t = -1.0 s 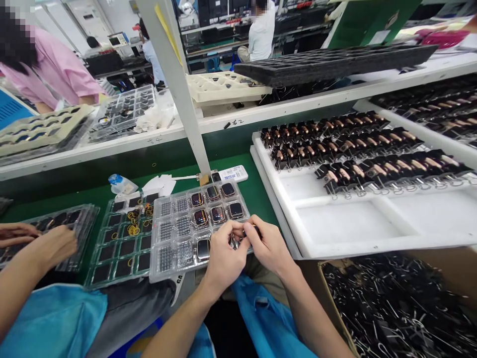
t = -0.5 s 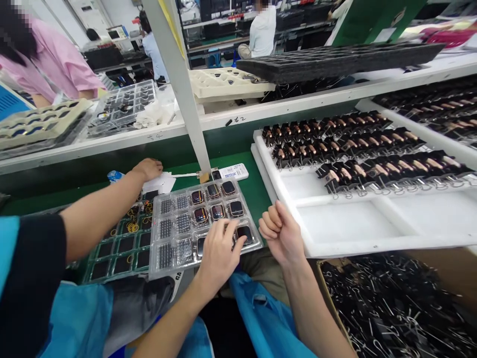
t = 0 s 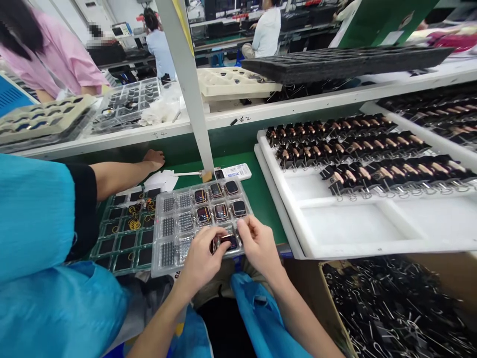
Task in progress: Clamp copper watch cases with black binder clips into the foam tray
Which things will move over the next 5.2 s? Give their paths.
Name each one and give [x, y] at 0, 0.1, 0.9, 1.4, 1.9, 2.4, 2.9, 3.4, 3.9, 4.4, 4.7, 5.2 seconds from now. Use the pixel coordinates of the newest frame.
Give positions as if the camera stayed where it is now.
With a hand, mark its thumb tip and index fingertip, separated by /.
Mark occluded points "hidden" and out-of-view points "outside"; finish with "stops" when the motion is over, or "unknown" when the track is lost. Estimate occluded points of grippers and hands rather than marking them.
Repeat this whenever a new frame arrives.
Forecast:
copper smartwatch case with dark screen: [200, 196] [200, 196] [200, 196] [200, 196] [200, 196] [210, 192] [212, 187] [213, 188] [200, 196] [200, 193] [199, 197] [196, 199]
left hand: [227, 240]/[228, 238] [229, 239]/[229, 240] [222, 221]/[221, 215] [221, 213]/[219, 210] [230, 209]/[228, 209] [215, 196]/[214, 192] [218, 189]/[216, 185] [217, 188]/[212, 185] [197, 195]/[197, 193] [202, 190]/[200, 191] [196, 194]/[196, 191] [204, 217]/[198, 213]
right hand: [237, 219]/[244, 236] [227, 228]/[233, 239] [224, 190]/[236, 208] [228, 193]/[236, 212] [234, 193]/[238, 211] [236, 163]/[247, 183] [226, 171]/[231, 185] [236, 163]/[238, 183] [207, 170]/[219, 187] [207, 177]/[212, 191] [211, 169]/[215, 188] [202, 191]/[213, 206]

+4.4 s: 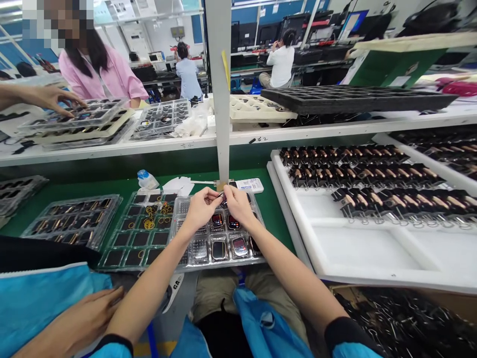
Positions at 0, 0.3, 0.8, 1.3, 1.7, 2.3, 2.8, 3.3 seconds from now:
left hand: [220, 197]/[218, 197] [212, 200]/[212, 198] [218, 223]/[213, 218] [223, 215]/[218, 213] [214, 227]/[212, 227] [226, 241]/[224, 245] [220, 245]/[220, 241] [177, 246]/[173, 240]
right hand: [226, 185]/[229, 198] [231, 178]/[231, 196] [221, 197]/[228, 213] [225, 202]/[228, 216] [234, 197]/[241, 217] [222, 228]/[228, 245] [262, 203]/[265, 230] [233, 202]/[250, 223]

